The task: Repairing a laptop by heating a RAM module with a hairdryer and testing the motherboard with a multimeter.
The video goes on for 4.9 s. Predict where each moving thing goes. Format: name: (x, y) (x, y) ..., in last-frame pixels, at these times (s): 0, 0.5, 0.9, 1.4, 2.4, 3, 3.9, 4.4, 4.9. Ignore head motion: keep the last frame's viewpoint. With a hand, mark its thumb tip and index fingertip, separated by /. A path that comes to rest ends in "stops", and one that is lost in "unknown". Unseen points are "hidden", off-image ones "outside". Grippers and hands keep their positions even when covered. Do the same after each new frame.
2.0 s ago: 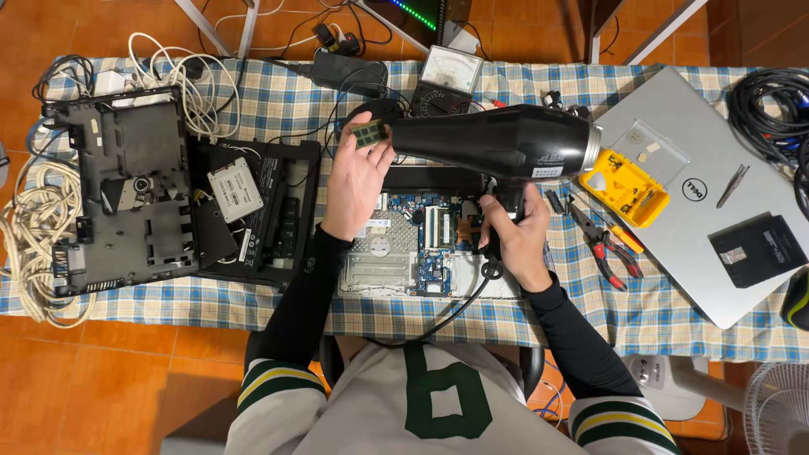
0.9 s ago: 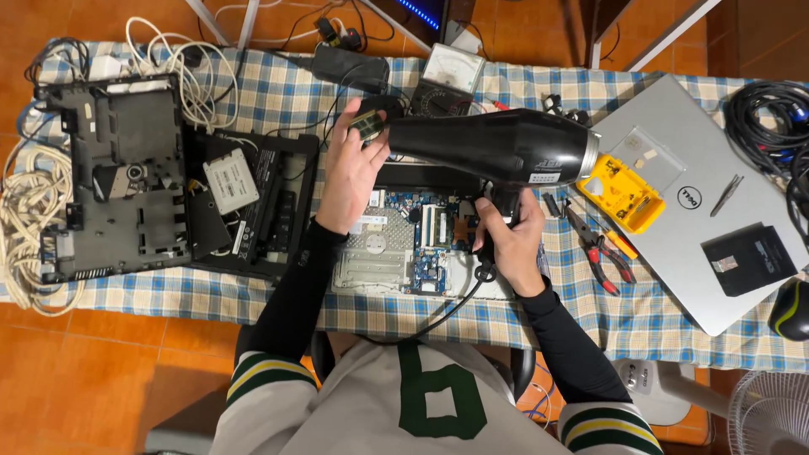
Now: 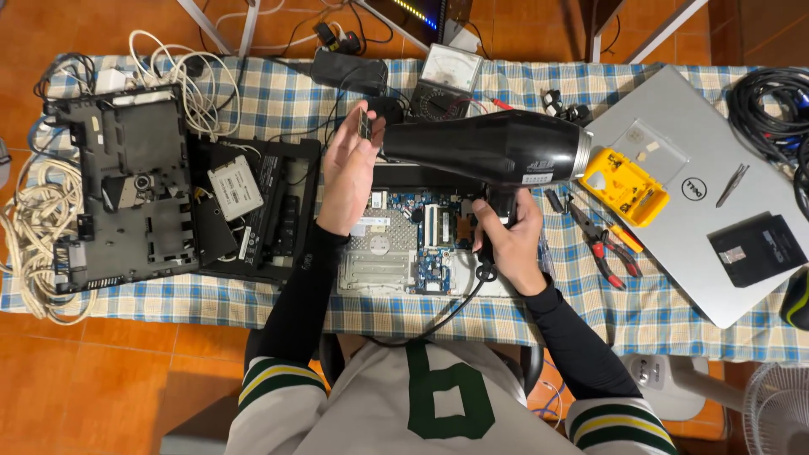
green RAM module: (365, 125) (363, 125) (358, 125) (357, 129) (346, 126) (353, 127) stops
left hand: (369, 143)/(365, 104) (365, 144)/(360, 102) (358, 142)/(358, 104) (348, 143)/(361, 110) (317, 134)/(359, 110) (337, 137)/(361, 113) (364, 147)/(338, 102) (358, 144)/(343, 103) (367, 145)/(331, 101)

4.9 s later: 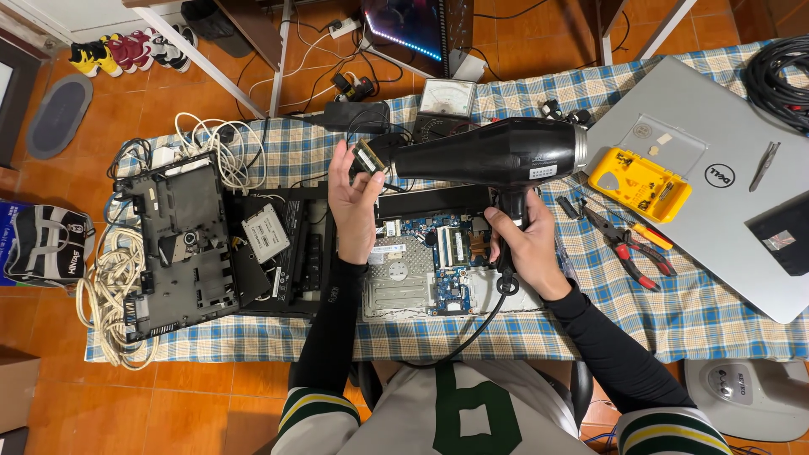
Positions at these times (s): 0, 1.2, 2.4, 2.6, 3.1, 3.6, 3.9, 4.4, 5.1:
left hand: (378, 177)/(342, 142) (377, 178)/(342, 144) (374, 178)/(340, 144) (373, 178)/(340, 145) (375, 177)/(337, 144) (378, 178)/(344, 144) (383, 180)/(349, 144) (393, 185)/(358, 145) (396, 186)/(357, 146)

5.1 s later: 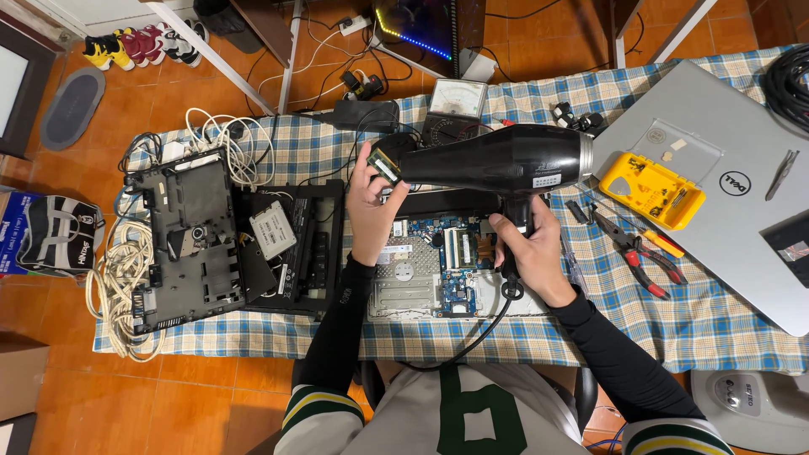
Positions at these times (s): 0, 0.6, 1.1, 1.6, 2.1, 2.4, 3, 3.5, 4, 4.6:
black hairdryer: (504, 159) (502, 158) (502, 158) (502, 158) (501, 158) (490, 158) (472, 157) (330, 112) (308, 142) (325, 143)
green RAM module: (386, 164) (383, 165) (384, 167) (379, 173) (376, 162) (394, 165) (375, 159) (278, 206) (267, 206) (266, 208)
left hand: (405, 184)/(368, 144) (404, 187)/(358, 145) (380, 178)/(383, 153) (355, 180)/(410, 183) (399, 176)/(361, 146) (406, 178)/(384, 150) (393, 175)/(361, 144) (270, 227)/(273, 193) (260, 227)/(263, 195) (257, 229)/(263, 194)
right hand: (496, 219)/(501, 212) (494, 218)/(500, 211) (495, 218)/(499, 208) (495, 217)/(500, 208) (495, 215)/(500, 201) (490, 212)/(496, 204) (488, 208)/(493, 201) (358, 155)/(358, 144) (331, 165)/(341, 174) (352, 179)/(373, 192)

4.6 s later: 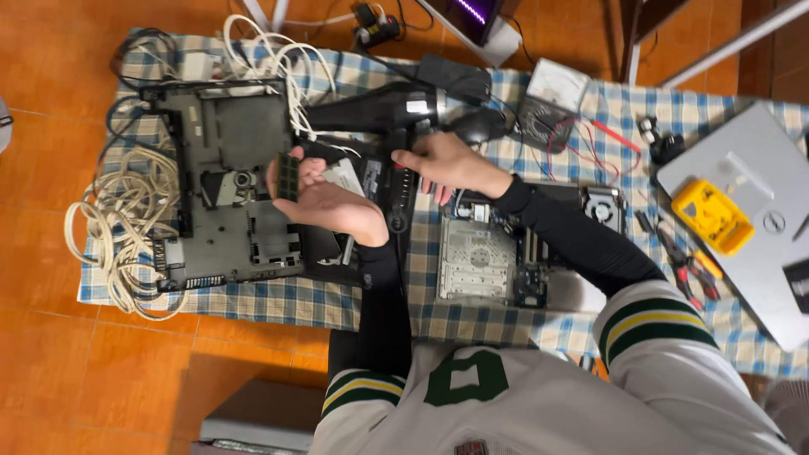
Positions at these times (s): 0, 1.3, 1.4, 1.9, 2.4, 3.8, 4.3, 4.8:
black hairdryer: (386, 110) (405, 120) stops
green RAM module: (287, 177) (416, 280) (422, 270) (446, 275) (447, 275) (473, 249) (490, 154) (505, 160)
left hand: (277, 204)/(281, 157) (394, 300)/(415, 262) (402, 291)/(420, 254) (439, 296)/(423, 261) (447, 289)/(434, 262) (469, 268)/(468, 237) (481, 152)/(502, 138) (497, 156)/(508, 150)

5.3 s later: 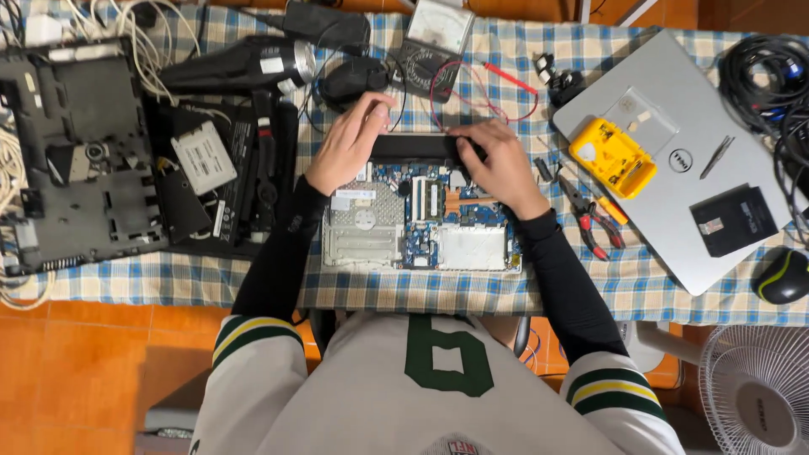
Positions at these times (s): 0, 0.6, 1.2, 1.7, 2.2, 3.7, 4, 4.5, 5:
green RAM module: (395, 112) (408, 118) (432, 138) (428, 138) (429, 142) (428, 143) (428, 153) stops
black multimeter probe: (361, 119) (361, 119) (361, 119) (361, 119) (361, 119) (361, 119) (361, 119) (361, 119) (387, 120)
left hand: (380, 108)/(390, 104) (387, 107)/(421, 102) (412, 128)/(446, 118) (423, 153)/(428, 119) (424, 158)/(423, 130) (419, 154)/(420, 113) (416, 164)/(426, 124) (378, 116)/(387, 105) (388, 128)/(386, 122)
right hand: (461, 144)/(455, 136) (456, 141)/(456, 117) (443, 159)/(454, 132) (446, 156)/(455, 131) (448, 157)/(454, 130) (450, 156)/(453, 132) (447, 166)/(451, 145) (457, 158)/(456, 143) (541, 115)/(536, 107)

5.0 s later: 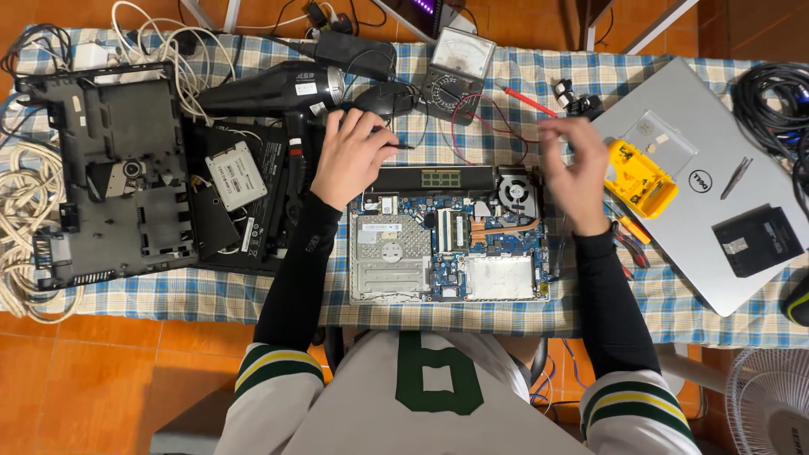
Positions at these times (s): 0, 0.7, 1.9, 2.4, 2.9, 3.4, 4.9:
red multimeter probe: (530, 102) (527, 106) (541, 116) (587, 90) (547, 105) (566, 124) (495, 157)
black multimeter probe: (394, 145) hidden (425, 117) (420, 113) (428, 109) (438, 111) (438, 138)
left hand: (395, 153)/(393, 148) (395, 139)/(407, 138) (378, 129)/(394, 106) (374, 136)/(396, 100) (391, 133)/(398, 106) (394, 134)/(396, 109) (418, 160)/(413, 151)
right hand: (543, 139)/(537, 131) (531, 139)/(538, 127) (556, 128)/(554, 116) (587, 119)/(591, 95) (570, 140)/(556, 106) (559, 126)/(561, 120) (481, 161)/(472, 153)

